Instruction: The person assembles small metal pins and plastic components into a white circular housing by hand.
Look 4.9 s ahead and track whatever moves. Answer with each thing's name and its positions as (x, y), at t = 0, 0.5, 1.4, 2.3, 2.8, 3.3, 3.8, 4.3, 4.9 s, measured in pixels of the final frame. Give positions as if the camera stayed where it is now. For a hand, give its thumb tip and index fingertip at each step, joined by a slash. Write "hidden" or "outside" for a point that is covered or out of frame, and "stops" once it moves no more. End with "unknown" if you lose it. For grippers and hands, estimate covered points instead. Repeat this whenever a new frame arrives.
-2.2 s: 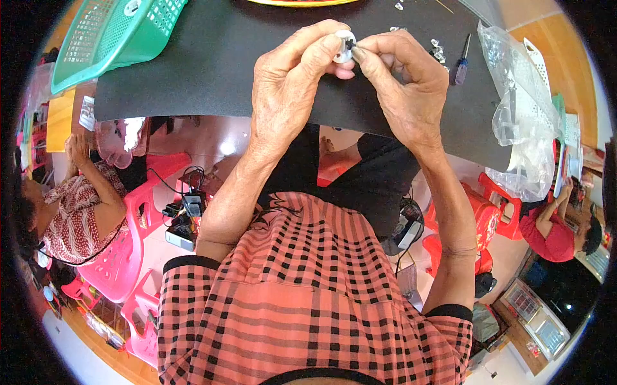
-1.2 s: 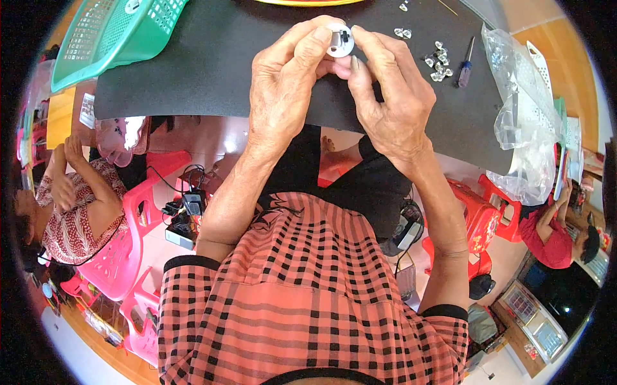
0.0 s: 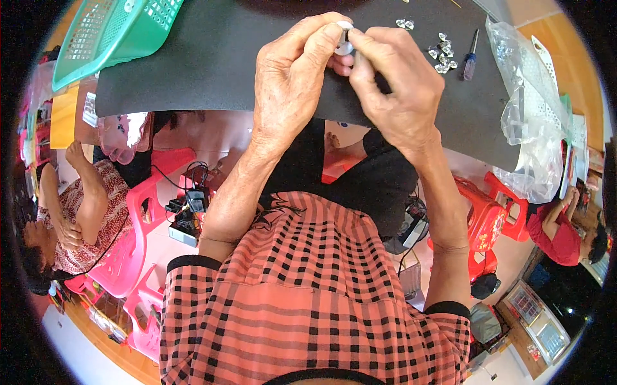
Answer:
white round housing: (344, 39) (347, 40) (349, 39) outside outside (128, 24) stops
white round housing: hidden hidden hidden outside outside outside outside outside (407, 6)
white round housing: hidden hidden hidden outside outside outside outside (443, 5) (441, 0)
left hand: (338, 31)/(347, 25) (336, 27)/(347, 27) (336, 29)/(352, 25) outside outside (327, 48)/(331, 35) (332, 53)/(334, 39) (330, 47)/(334, 34) (347, 36)/(357, 29)
right hand: (355, 58)/(356, 38) (348, 63)/(364, 40) (351, 62)/(365, 42) (380, 47)/(381, 30) (364, 56)/(364, 42) (416, 8)/outside outside (431, 4)/outside (406, 22)/outside

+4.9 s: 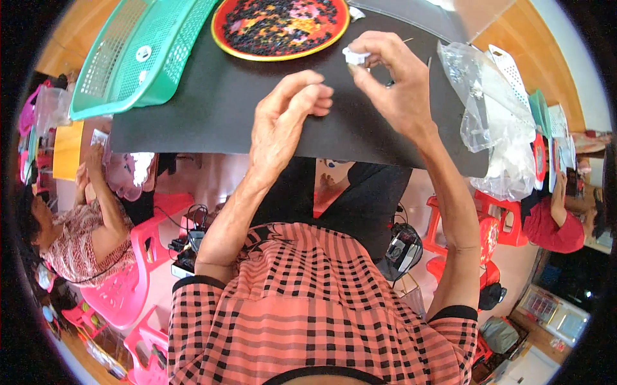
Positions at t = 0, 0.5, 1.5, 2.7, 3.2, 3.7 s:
white round housing: (355, 56) (320, 83) (328, 86) (328, 103) (331, 101) (333, 99)
left hand: (312, 89)/(321, 81) (299, 79)/(316, 71) (310, 85)/(321, 74) (309, 86)/(335, 89) (314, 90)/(336, 76) (313, 88)/(332, 81)
right hand: (358, 68)/(357, 48) (328, 99)/(330, 69) (328, 104)/(334, 69) (330, 120)/(324, 82) (325, 116)/(326, 79) (328, 114)/(326, 79)

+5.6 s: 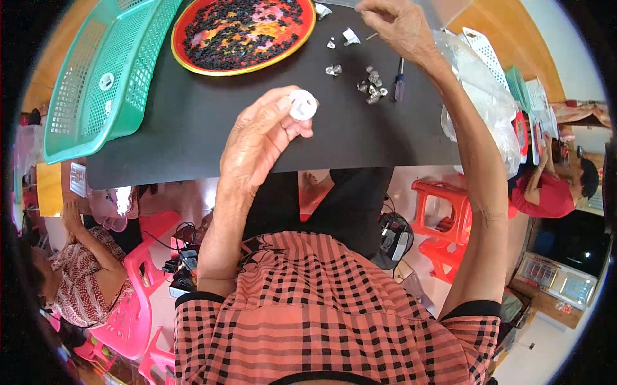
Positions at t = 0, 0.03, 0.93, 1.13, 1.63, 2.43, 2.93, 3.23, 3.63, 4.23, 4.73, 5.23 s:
white round housing: (302, 105) (301, 105) (300, 107) (302, 104) (301, 105) (298, 94) (293, 91) stops
small metal contact pin: (337, 69) (337, 69) (337, 69) (338, 71) (338, 67) (298, 100) (294, 97) (295, 102) (299, 107) (296, 110) stops
left hand: (282, 101)/(303, 94) (281, 100)/(302, 93) (281, 100)/(302, 94) (280, 96)/(302, 92) (279, 97)/(300, 92) (283, 94)/(296, 83) (273, 91)/(288, 77) (268, 90)/(283, 77) stops
right hand: (366, 12)/(362, 7) (368, 15)/(363, 10) (347, 57)/(341, 52) (345, 67)/(340, 62) (345, 64)/(341, 60) (314, 91)/(309, 91) (303, 96)/(302, 91) (304, 106)/(300, 89) (305, 111)/(305, 94) (306, 114)/(306, 99) (313, 113)/(308, 100) (307, 115)/(304, 101)

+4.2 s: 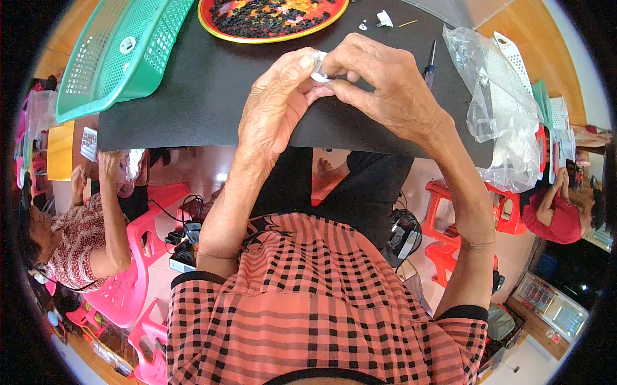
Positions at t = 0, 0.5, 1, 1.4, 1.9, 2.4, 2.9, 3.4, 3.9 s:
small metal contact pin: (326, 75) (330, 77) (328, 78) (328, 78) (326, 79) (317, 66) (316, 65) (317, 64) (322, 67)
right hand: (333, 88)/(334, 72) (340, 88)/(337, 73) (334, 89)/(333, 73) (332, 90)/(330, 74) (334, 91)/(329, 74) (331, 77)/(330, 67) (330, 75)/(331, 67) (326, 70)/(333, 67) (334, 71)/(341, 68)

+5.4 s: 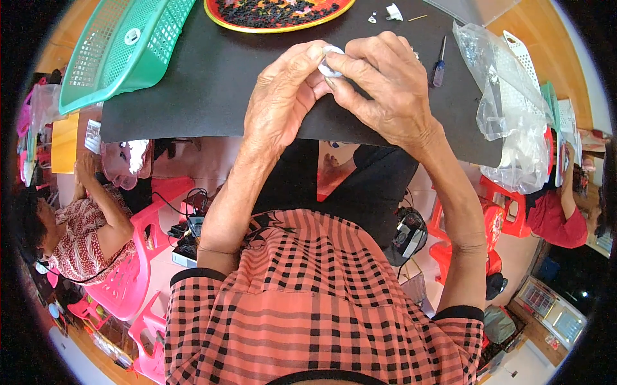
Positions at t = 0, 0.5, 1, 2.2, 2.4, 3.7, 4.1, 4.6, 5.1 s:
white round housing: (331, 62) (328, 60) (326, 61) (332, 57) (335, 61) (339, 71) stops
small metal contact pin: hidden (326, 63) (324, 63) (329, 59) (333, 63) (339, 75) stops
left hand: (306, 50)/(326, 46) (303, 49)/(326, 46) (306, 51)/(325, 46) (311, 45)/(333, 44) (314, 51)/(334, 49) (317, 61)/(341, 58) stops
right hand: (336, 80)/(334, 61) (341, 71)/(334, 52) (340, 71)/(336, 57) (361, 78)/(370, 79) (360, 83)/(373, 86) outside (306, 7)/(307, 1) (307, 9)/(318, 4) (311, 6)/outside

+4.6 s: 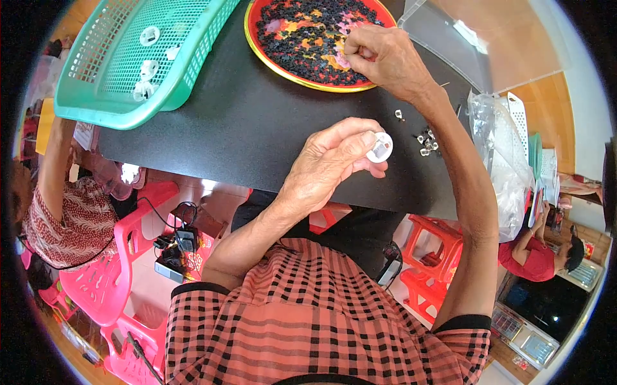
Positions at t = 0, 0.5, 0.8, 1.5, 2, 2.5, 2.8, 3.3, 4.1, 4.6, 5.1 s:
white round housing: (379, 147) (377, 145) (374, 140) (365, 130) (367, 127) (367, 126) (368, 130) stops
small metal contact pin: (377, 149) (375, 148) (370, 143) (362, 132) (363, 131) (365, 131) (365, 130) (367, 132) (365, 132) hidden hidden
small black plastic insert: hidden hidden (373, 60) (377, 121) (375, 124) (372, 121) (373, 123) (376, 125) (374, 128) (374, 134) (372, 128)
left hand: (365, 135)/(382, 131) (364, 133)/(380, 129) (358, 126)/(374, 122) (349, 117)/(363, 112) (359, 124)/(369, 112) (360, 127)/(368, 112) (352, 121)/(370, 117) (352, 116)/(374, 127) stops
right hand: (348, 58)/(360, 54) (353, 56)/(350, 42) (379, 67)/(375, 59) (383, 127)/(382, 116) (383, 129)/(380, 121) (382, 126)/(379, 119) (386, 125)/(383, 121) (384, 130)/(385, 124) (388, 133)/(386, 127) (391, 137)/(388, 133) (387, 138)/(386, 128)

